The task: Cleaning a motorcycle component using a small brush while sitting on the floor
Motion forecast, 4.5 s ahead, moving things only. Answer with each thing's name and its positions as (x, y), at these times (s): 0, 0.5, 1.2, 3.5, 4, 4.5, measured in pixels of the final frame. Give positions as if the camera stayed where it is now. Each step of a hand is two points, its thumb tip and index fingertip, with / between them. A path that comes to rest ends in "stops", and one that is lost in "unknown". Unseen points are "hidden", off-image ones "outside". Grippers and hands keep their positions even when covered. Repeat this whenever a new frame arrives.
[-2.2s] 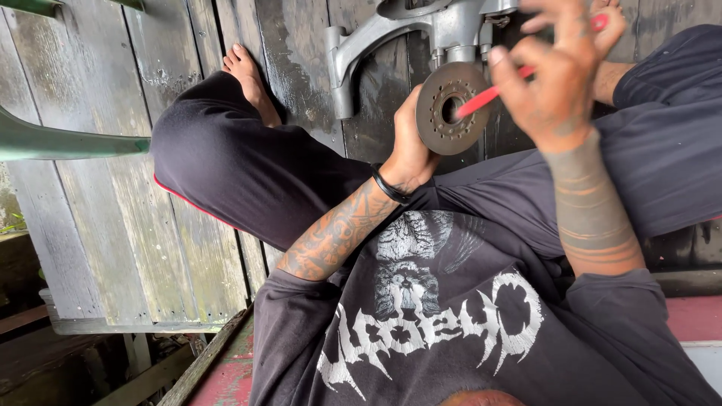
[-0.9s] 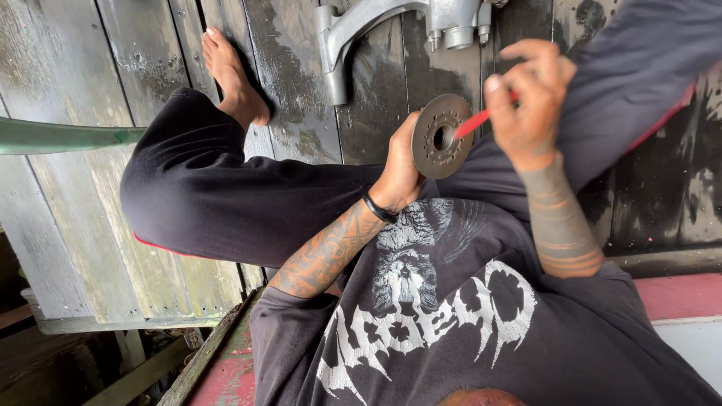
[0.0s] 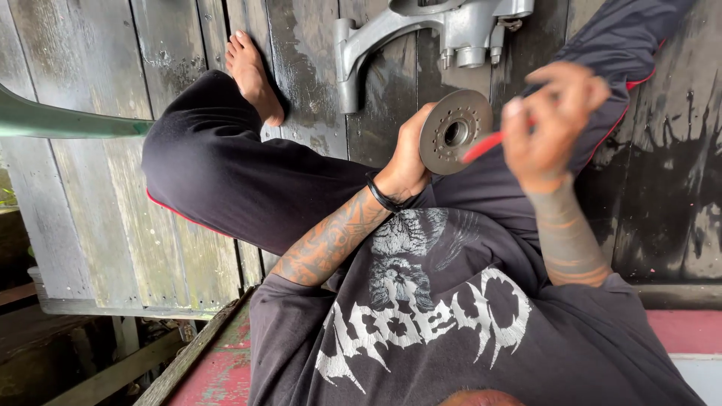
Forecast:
round metal pulley disc: (456, 132) (445, 129) (459, 128) (447, 94) (449, 95) (454, 87)
small red brush: (505, 134) (525, 100) (510, 94) (496, 67) (515, 24) (504, 32)
left hand: (438, 108)/(454, 113) (416, 108)/(437, 107) (442, 102)/(467, 102) (420, 78)/(448, 76) (421, 83)/(450, 76) (428, 77)/(449, 74)
right hand: (517, 102)/(522, 115) (529, 64)/(543, 91) (506, 51)/(541, 75) (468, 41)/(504, 52) outside/(544, 10) outside/(523, 21)

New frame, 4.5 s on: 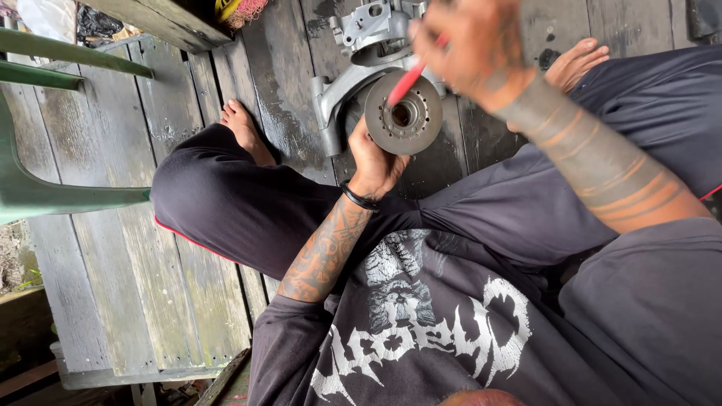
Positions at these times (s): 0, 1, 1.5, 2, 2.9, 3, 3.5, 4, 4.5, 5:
round metal pulley disc: (403, 113) (401, 116) (404, 118) (405, 120) (396, 127) (404, 124) (399, 124) (393, 129) stops
small red brush: (426, 61) (415, 75) (432, 39) (429, 54) (412, 103) (420, 83) (441, 54) (425, 92) (418, 113) (452, 58)
left hand: (378, 108)/(395, 103) (380, 109)/(398, 101) (383, 114)/(396, 111) (381, 113)/(403, 106) (378, 109)/(403, 101) (379, 110)/(401, 104) (375, 115)/(393, 107) (372, 118)/(392, 113) stops
right hand: (410, 29)/(441, 50) (388, 64)/(413, 71) (407, 23)/(436, 30) (401, 40)/(430, 45) (388, 87)/(410, 91) (393, 74)/(418, 79) (409, 43)/(434, 50) (394, 85)/(422, 89) (394, 99)/(416, 106) (422, 47)/(446, 61)

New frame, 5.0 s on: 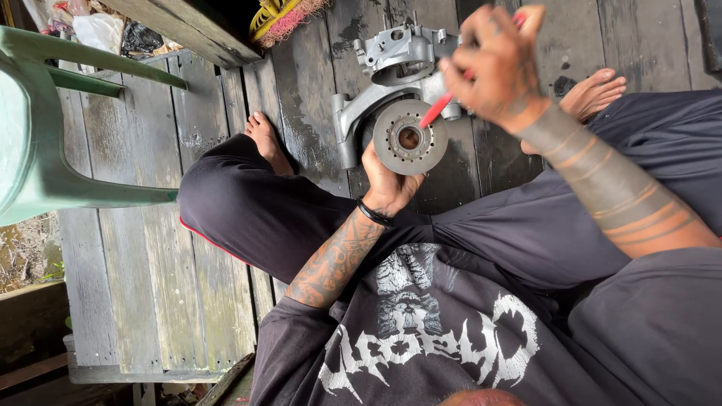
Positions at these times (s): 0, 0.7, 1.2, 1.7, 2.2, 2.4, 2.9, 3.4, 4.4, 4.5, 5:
round metal pulley disc: (410, 138) (407, 137) (408, 137) (408, 142) (405, 146) (414, 145) (422, 148) (414, 153) (423, 148) (421, 149) (414, 148)
small red brush: (468, 77) (445, 122) (475, 63) (446, 94) (427, 131) (465, 66) (449, 101) (424, 136) (458, 67) (455, 81) (436, 125)
left hand: (387, 132)/(404, 124) (383, 131)/(403, 120) (385, 130)/(403, 123) (383, 130)/(404, 124) (386, 132)/(409, 125) (390, 134)/(412, 124) (396, 135)/(418, 123) (398, 137)/(422, 133) (401, 136)/(419, 125) stops
right hand: (440, 66)/(463, 79) (418, 108)/(446, 115) (445, 47)/(473, 63) (419, 79)/(447, 84) (397, 114)/(428, 117) (433, 58)/(463, 69) (420, 88)/(448, 94) (396, 122)/(424, 128) (433, 52)/(460, 61) (424, 73)/(451, 80) (414, 107)/(439, 113)

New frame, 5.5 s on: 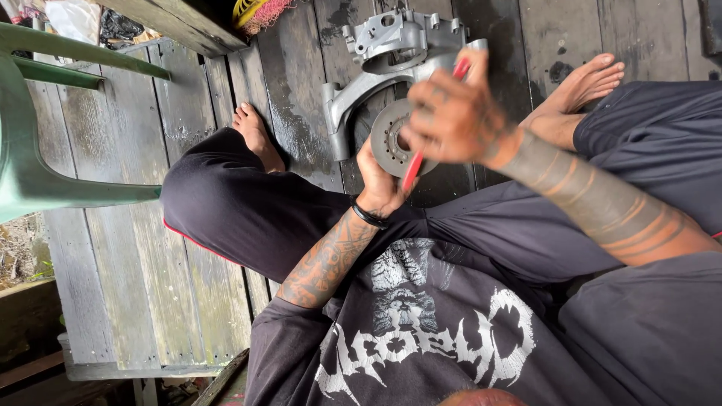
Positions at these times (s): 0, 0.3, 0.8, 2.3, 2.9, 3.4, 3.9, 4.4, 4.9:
round metal pulley disc: (406, 139) (405, 135) (397, 132) (410, 138) (417, 135) (421, 139) (424, 147) stops
small red brush: (434, 125) (448, 108) (440, 130) (438, 116) (460, 68) (452, 82) (433, 121) (457, 74) (451, 86)
left hand: (384, 129)/(406, 117) (381, 127)/(399, 120) (373, 126)/(395, 113) (387, 128)/(407, 121) (392, 131)/(409, 126) (397, 132)/(415, 130) (402, 131)/(426, 130) (403, 134)/(419, 139) (405, 134)/(424, 130)
right hand: (406, 115)/(432, 117) (428, 87)/(452, 97) (405, 119)/(438, 123) (410, 99)/(440, 106) (438, 54)/(465, 65) (428, 63)/(459, 76) (404, 101)/(434, 107) (433, 63)/(458, 66) (426, 69)/(452, 74)

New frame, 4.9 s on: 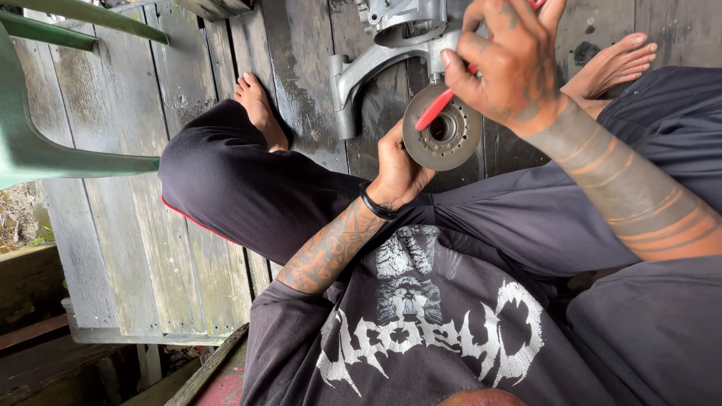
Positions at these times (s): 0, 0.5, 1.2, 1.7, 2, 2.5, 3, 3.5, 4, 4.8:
round metal pulley disc: (442, 127) (442, 127) (443, 127) (441, 128) (441, 127) (440, 124) (421, 109) (429, 115) stops
small red brush: (474, 68) (481, 53) (483, 53) (481, 57) (478, 65) (485, 60) (471, 76) (471, 96) (475, 90) (472, 95)
left hand: (418, 117)/(439, 114) (415, 114)/(444, 112) (415, 113)/(447, 104) (416, 117)/(436, 123) (416, 117)/(436, 121) (416, 116)/(432, 122) (396, 104)/(414, 99) (399, 108)/(416, 81) (407, 103)/(432, 84) (407, 106)/(428, 81)
right hand: (447, 47)/(475, 54) (461, 33)/(492, 46) (463, 31)/(487, 36) (464, 32)/(491, 44) (459, 41)/(488, 49) (463, 35)/(502, 52) (458, 82)/(483, 81) (463, 97)/(481, 91) (462, 89)/(486, 80) (454, 101)/(478, 81)

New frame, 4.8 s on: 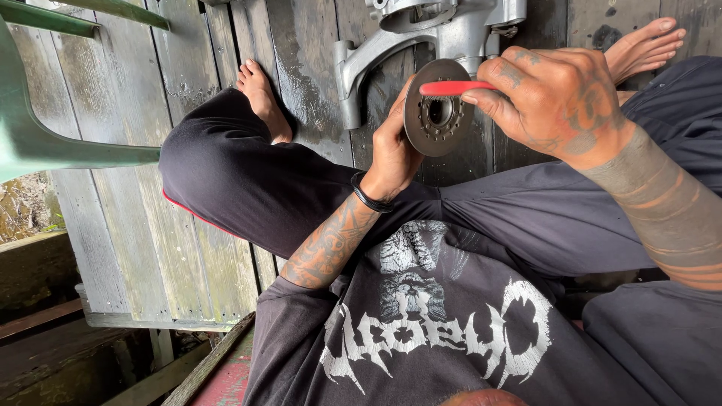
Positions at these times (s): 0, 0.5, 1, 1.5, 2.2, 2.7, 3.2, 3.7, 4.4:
round metal pulley disc: (440, 108) (441, 109) (444, 109) (443, 108) (443, 109) (439, 108) (439, 110) (438, 117) (432, 121)
small red brush: (483, 87) (487, 83) (488, 70) (488, 66) (489, 69) (501, 62) (480, 84) (464, 123) (482, 93)
left hand: (414, 97)/(437, 70) (412, 98)/(438, 89) (406, 92)/(438, 84) (407, 90)/(441, 80) (406, 93)/(436, 84) (405, 88)/(435, 73) (402, 90)/(431, 86) (403, 92)/(437, 93) (399, 95)/(427, 88)
right hand: (463, 93)/(490, 72) (464, 92)/(493, 69) (472, 72)/(492, 57) (473, 68)/(494, 55) (473, 72)/(498, 59) (470, 67)/(499, 69) (460, 92)/(480, 81) (443, 128)/(455, 112) (448, 105)/(472, 96)

